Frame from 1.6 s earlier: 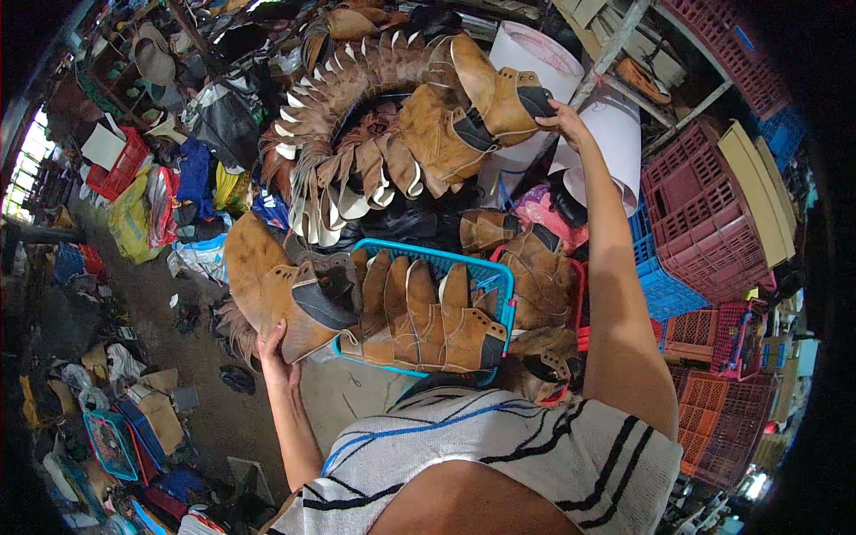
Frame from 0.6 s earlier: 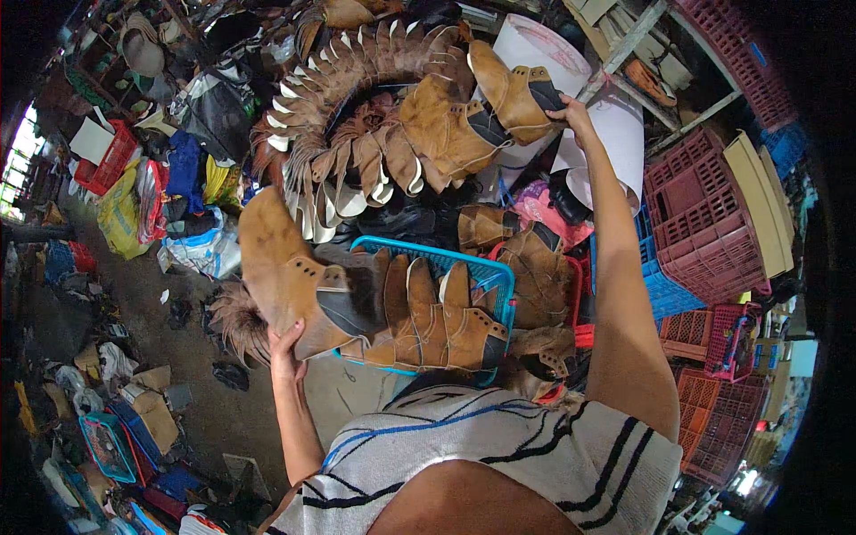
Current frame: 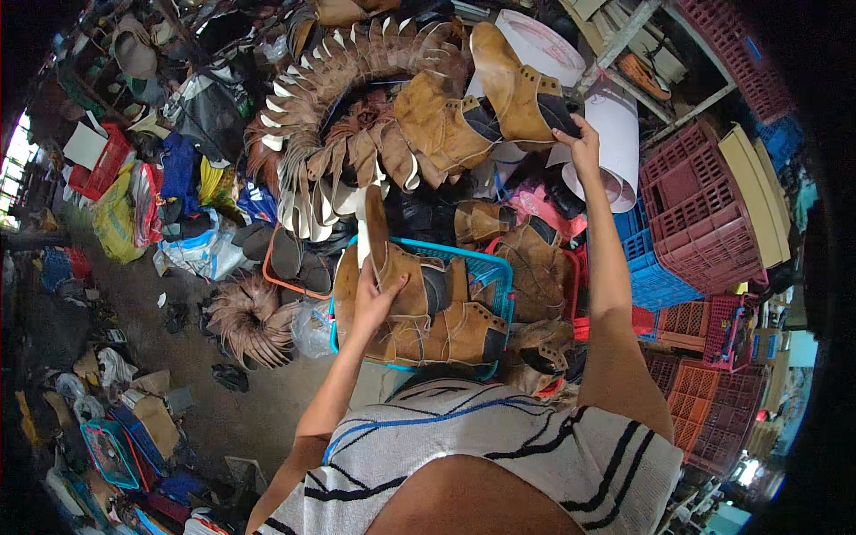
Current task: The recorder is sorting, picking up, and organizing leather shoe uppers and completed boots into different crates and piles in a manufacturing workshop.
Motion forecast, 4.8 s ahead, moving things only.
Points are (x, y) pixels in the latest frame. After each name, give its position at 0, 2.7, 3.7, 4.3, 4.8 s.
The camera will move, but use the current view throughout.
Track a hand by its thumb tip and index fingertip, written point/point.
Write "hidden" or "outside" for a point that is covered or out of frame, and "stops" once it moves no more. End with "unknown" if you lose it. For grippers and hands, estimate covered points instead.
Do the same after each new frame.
bundle of nested tan boot uppers: (441, 123) (493, 157) (455, 129) (504, 152) (449, 115)
left hand: (405, 277)/(386, 254) (470, 141)/(470, 145) (493, 186)/(485, 182) (514, 164)/(515, 165) (426, 102)/(430, 99)
right hand: (555, 131)/(562, 117) (582, 274)/(577, 266) (506, 189)/(512, 185) (532, 170)/(535, 176) (480, 99)/(479, 103)

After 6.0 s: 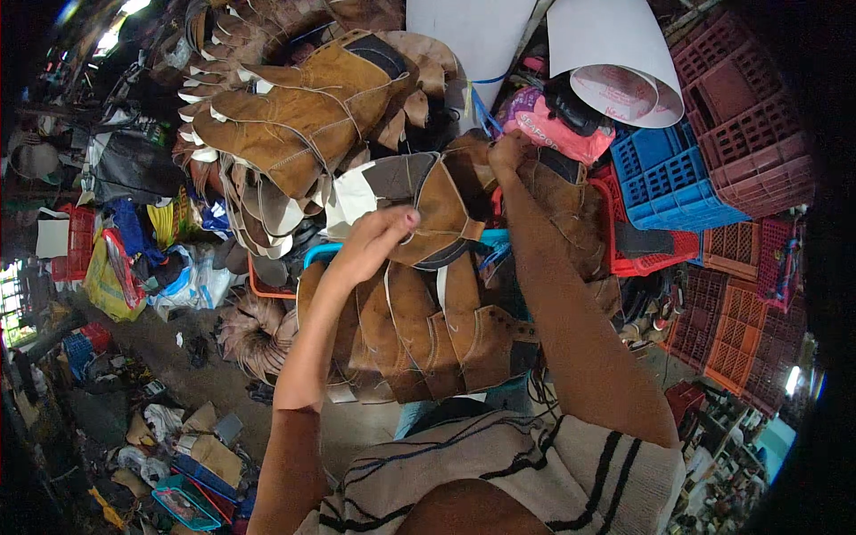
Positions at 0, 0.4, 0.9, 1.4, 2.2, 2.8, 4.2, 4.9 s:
tan boot upper with black collar: (417, 211) (403, 240) (250, 348) (64, 294) (286, 114) (237, 123) (233, 145) (233, 145)
small nested stack of tan boot uppers: (471, 160) (479, 159) (458, 141) (545, 170) (566, 236) (581, 237) (553, 303) (557, 292)
long row of nested tan boot uppers: (415, 334) (415, 334) (415, 334) (415, 334) (415, 334) (415, 334) (415, 334) (409, 311)
left hand: (414, 223)/(405, 226) (389, 291)/(387, 283) (218, 405)/(178, 335) (96, 269)/(72, 225) (270, 134)/(266, 125) (207, 176)/(227, 146) (418, 336)/(399, 318) (327, 359)/(332, 343)
right hand: (497, 136)/(516, 135) (485, 151)/(495, 148) (489, 133)/(507, 112) (609, 183)/(612, 148) (629, 277)/(638, 229) (644, 281)/(653, 242) (592, 374)/(618, 318) (580, 357)/(580, 338)

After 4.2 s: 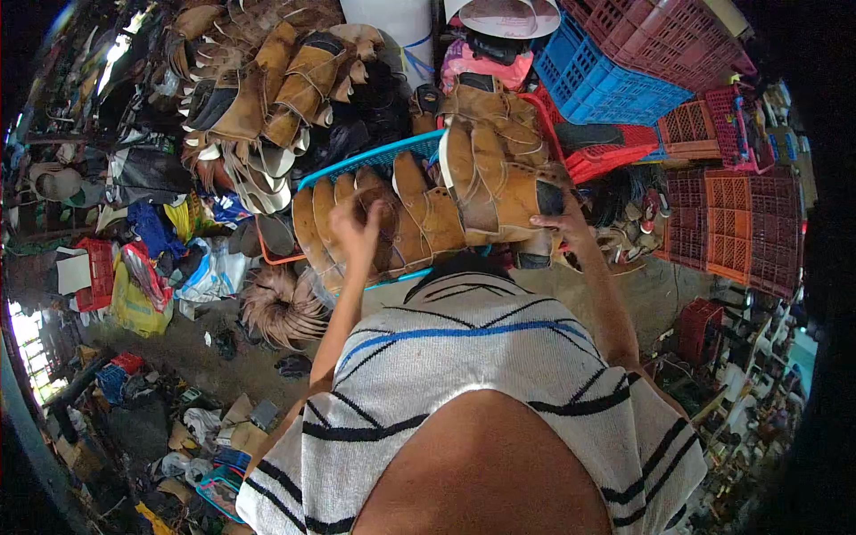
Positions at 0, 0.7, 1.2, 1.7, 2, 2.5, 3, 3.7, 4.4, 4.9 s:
small nested stack of tan boot uppers: (502, 185) (522, 193) (512, 192) (527, 189) (547, 189) (487, 194) (466, 187) (455, 195) (460, 194) (452, 201)
long row of nested tan boot uppers: (381, 225) (387, 215) (382, 219) (382, 219) (382, 217) (370, 224) (364, 220) (363, 220) (364, 218) (380, 229)
left hand: (380, 205)/(364, 194) (323, 252)/(328, 247) (338, 252)/(306, 255) (422, 200)/(396, 194) (387, 191)/(386, 193) (366, 192)/(368, 195) (370, 190)/(370, 192) (383, 191)/(385, 185) (388, 203)/(374, 175) (390, 119)/(391, 110)
right hand: (538, 221)/(551, 174) (550, 239)/(544, 220) (544, 222)/(540, 218) (552, 239)/(552, 221) (561, 252)/(567, 234) (529, 251)/(542, 206) (502, 231)/(517, 195) (480, 205)/(487, 192) (490, 207)/(517, 193) (594, 180)/(602, 174)

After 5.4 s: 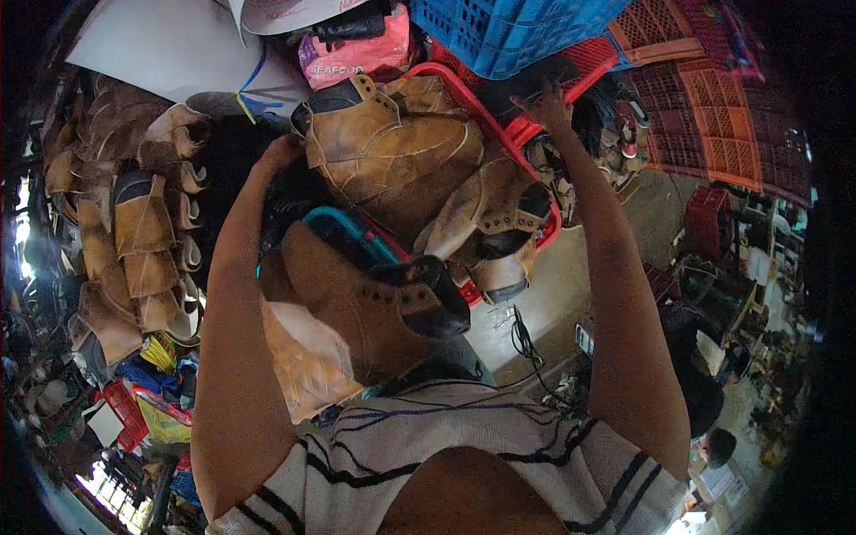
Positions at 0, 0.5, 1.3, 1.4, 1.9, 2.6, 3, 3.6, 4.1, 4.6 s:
tan boot upper with black collar: (302, 123) (314, 114) (284, 121) (317, 120) (303, 145) (164, 157) (56, 373) (182, 426) outside (367, 453)
left hand: (305, 139)/(303, 132) (308, 130)/(308, 121) (292, 124)/(286, 118) (298, 125)/(292, 122) (294, 103)/(292, 102) (127, 178)/(120, 178) (191, 427)/(171, 452) (290, 485)/(296, 500) outside (413, 488)/(417, 460)
right hand: (521, 97)/(552, 66) (529, 109)/(551, 75) (520, 98)/(544, 66) (524, 99)/(550, 69) (528, 100)/(551, 71) (495, 67)/(488, 64) (549, 328)/(218, 320) (353, 455)/(322, 352) (401, 524)/(408, 505) (460, 485)/(487, 427)

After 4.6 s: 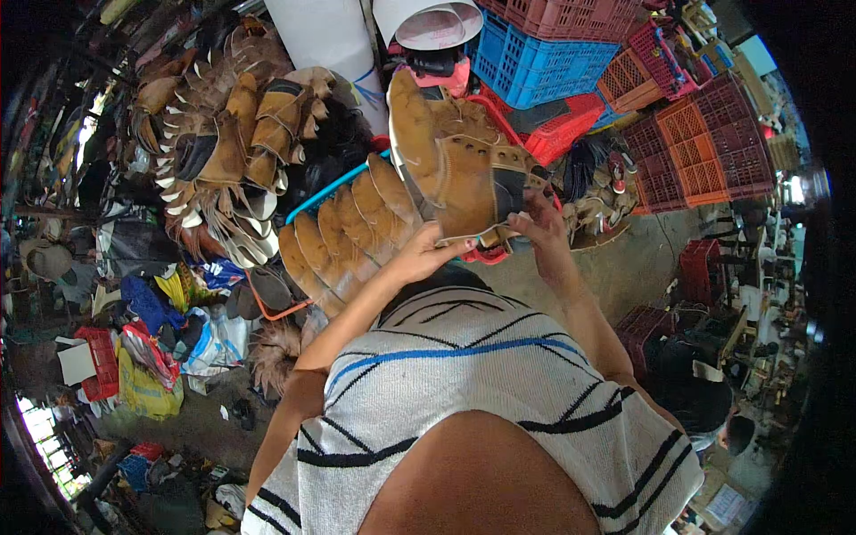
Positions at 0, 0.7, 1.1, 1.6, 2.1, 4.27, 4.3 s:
small nested stack of tan boot uppers: (395, 201) (395, 201) (405, 190) (418, 190) (403, 193) hidden hidden
tan boot upper with black collar: (457, 167) (537, 165) (496, 150) (483, 145) (456, 170) (427, 194) (430, 195)
left hand: (474, 244)/(477, 227) (477, 227)/(467, 166) (462, 220)/(436, 166) (464, 225)/(440, 171) (474, 226)/(444, 183) (305, 292)/(270, 294) (307, 292)/(268, 294)
right hand: (511, 219)/(520, 182) (576, 186)/(572, 174) (544, 155)/(538, 150) (533, 144)/(520, 140) (493, 166)/(503, 150) (449, 197)/(450, 190) (450, 198)/(449, 191)

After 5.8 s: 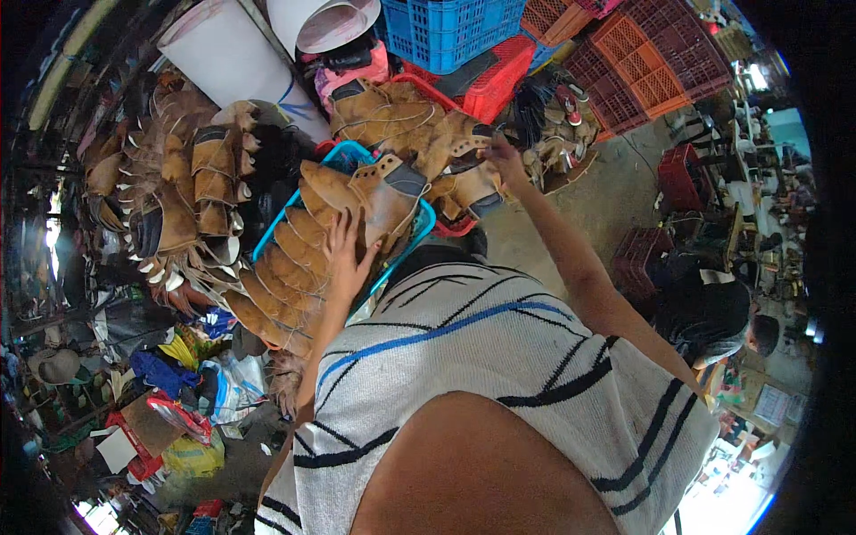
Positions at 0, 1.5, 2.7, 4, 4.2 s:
long row of nested tan boot uppers: (321, 247) (347, 232) stops
tan boot upper with black collar: (379, 198) (388, 182) stops
tan boot upper with eyelets: (457, 140) (460, 148) (584, 68) (565, 120) (566, 124)
tan boot upper with black collar: (465, 190) (481, 187) (545, 122) (548, 137) (549, 140)
left hand: (384, 240)/(369, 207) (479, 211)/(484, 211) (495, 145)/(497, 143) (540, 142)/(530, 149) (545, 141)/(535, 144)
right hand: (495, 160)/(497, 145) (490, 133)/(474, 118) (598, 82)/(600, 75) (578, 145)/(561, 141) (575, 151)/(563, 146)

